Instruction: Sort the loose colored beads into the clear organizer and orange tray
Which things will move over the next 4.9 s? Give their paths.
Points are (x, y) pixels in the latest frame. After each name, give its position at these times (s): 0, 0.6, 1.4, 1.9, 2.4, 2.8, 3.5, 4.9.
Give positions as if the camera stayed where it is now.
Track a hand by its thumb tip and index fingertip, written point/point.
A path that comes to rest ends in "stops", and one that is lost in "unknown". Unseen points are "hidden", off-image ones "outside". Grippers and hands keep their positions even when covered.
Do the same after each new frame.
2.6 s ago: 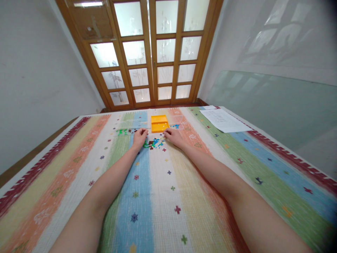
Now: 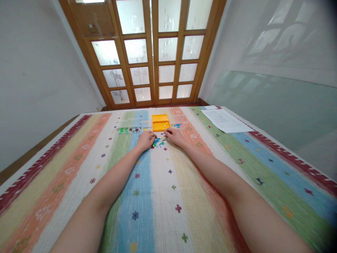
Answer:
small yellow bead: hidden hidden hidden (154, 137) (150, 134) (150, 135) (151, 131) (148, 129)
left hand: (155, 137)/(158, 138) (154, 138)/(158, 139) (153, 137)/(157, 137) (153, 137)/(156, 138) (150, 137)/(152, 136) (150, 137)/(151, 138) (150, 134)/(152, 135) (148, 132)/(150, 129)

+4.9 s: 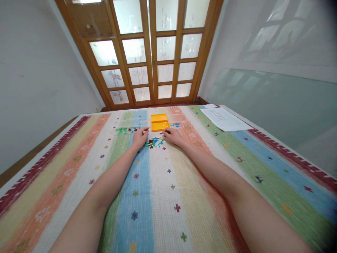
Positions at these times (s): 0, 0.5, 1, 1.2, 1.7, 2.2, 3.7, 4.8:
small dark bead: hidden hidden hidden hidden hidden hidden (152, 131) (140, 127)
left hand: (147, 132)/(149, 129) (145, 131)/(146, 126) (155, 137)/(158, 135) (160, 142)/(162, 141) (161, 143)/(163, 143) (164, 144)/(162, 143) (152, 132)/(153, 132) (141, 128)/(142, 128)

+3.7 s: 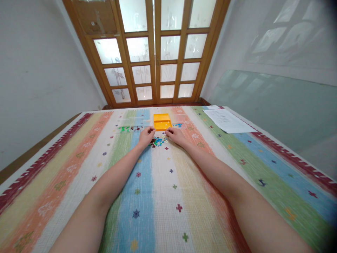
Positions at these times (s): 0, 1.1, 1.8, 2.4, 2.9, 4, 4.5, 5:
small dark bead: (154, 130) (142, 126) hidden hidden hidden hidden hidden hidden
small blue bead: hidden hidden (163, 134) (165, 132) (168, 128) hidden hidden hidden
left hand: (154, 131)/(155, 132) (143, 127)/(144, 127) (147, 130)/(149, 131) (149, 131)/(150, 132) stops
right hand: (166, 132)/(166, 135) (166, 133)/(165, 135) (164, 136)/(163, 136) (166, 134)/(165, 134) (170, 131)/(167, 130) (164, 136)/(161, 135) (161, 138)/(157, 139) (162, 139)/(158, 139)

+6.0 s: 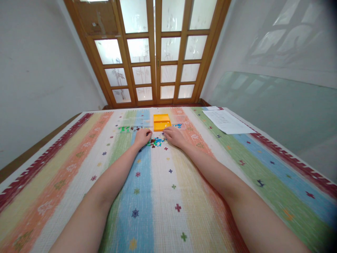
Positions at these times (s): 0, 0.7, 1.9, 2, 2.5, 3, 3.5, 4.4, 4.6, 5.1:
left hand: (151, 134)/(153, 135) (151, 134)/(153, 135) (157, 139)/(160, 139) (157, 139)/(161, 139) (157, 138)/(160, 139) (155, 137)/(159, 138) (155, 137)/(159, 136) (156, 138)/(162, 138) (156, 138)/(162, 138) (137, 129)/(142, 125)

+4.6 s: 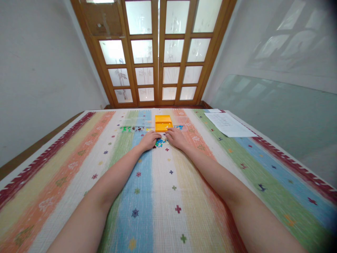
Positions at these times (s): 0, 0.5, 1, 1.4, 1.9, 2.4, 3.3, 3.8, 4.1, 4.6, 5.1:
left hand: (157, 139)/(163, 139) (138, 129)/(143, 125) (140, 129)/(144, 128) (148, 131)/(152, 132) (154, 135)/(157, 136) (161, 142)/(166, 142) (161, 141)/(163, 141) (162, 143)/(165, 143) (163, 143)/(165, 144) (162, 142)/(166, 142) (157, 136)/(160, 135)
right hand: (166, 135)/(165, 134) (167, 135)/(165, 134) (168, 139)/(165, 141) (167, 140)/(165, 141) (164, 137)/(164, 138) stops

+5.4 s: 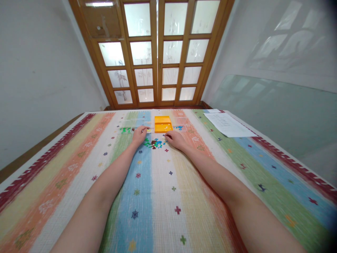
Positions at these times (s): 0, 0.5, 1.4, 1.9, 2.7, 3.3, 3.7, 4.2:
small dark red bead: hidden hidden (156, 138) (152, 132) (137, 127) hidden hidden hidden
right hand: (166, 136)/(165, 138) (166, 137)/(166, 138) (166, 137)/(166, 139) (166, 136)/(165, 139) (166, 137)/(166, 139) (161, 140)/(159, 140) (156, 145)/(152, 142) (157, 143)/(153, 140)

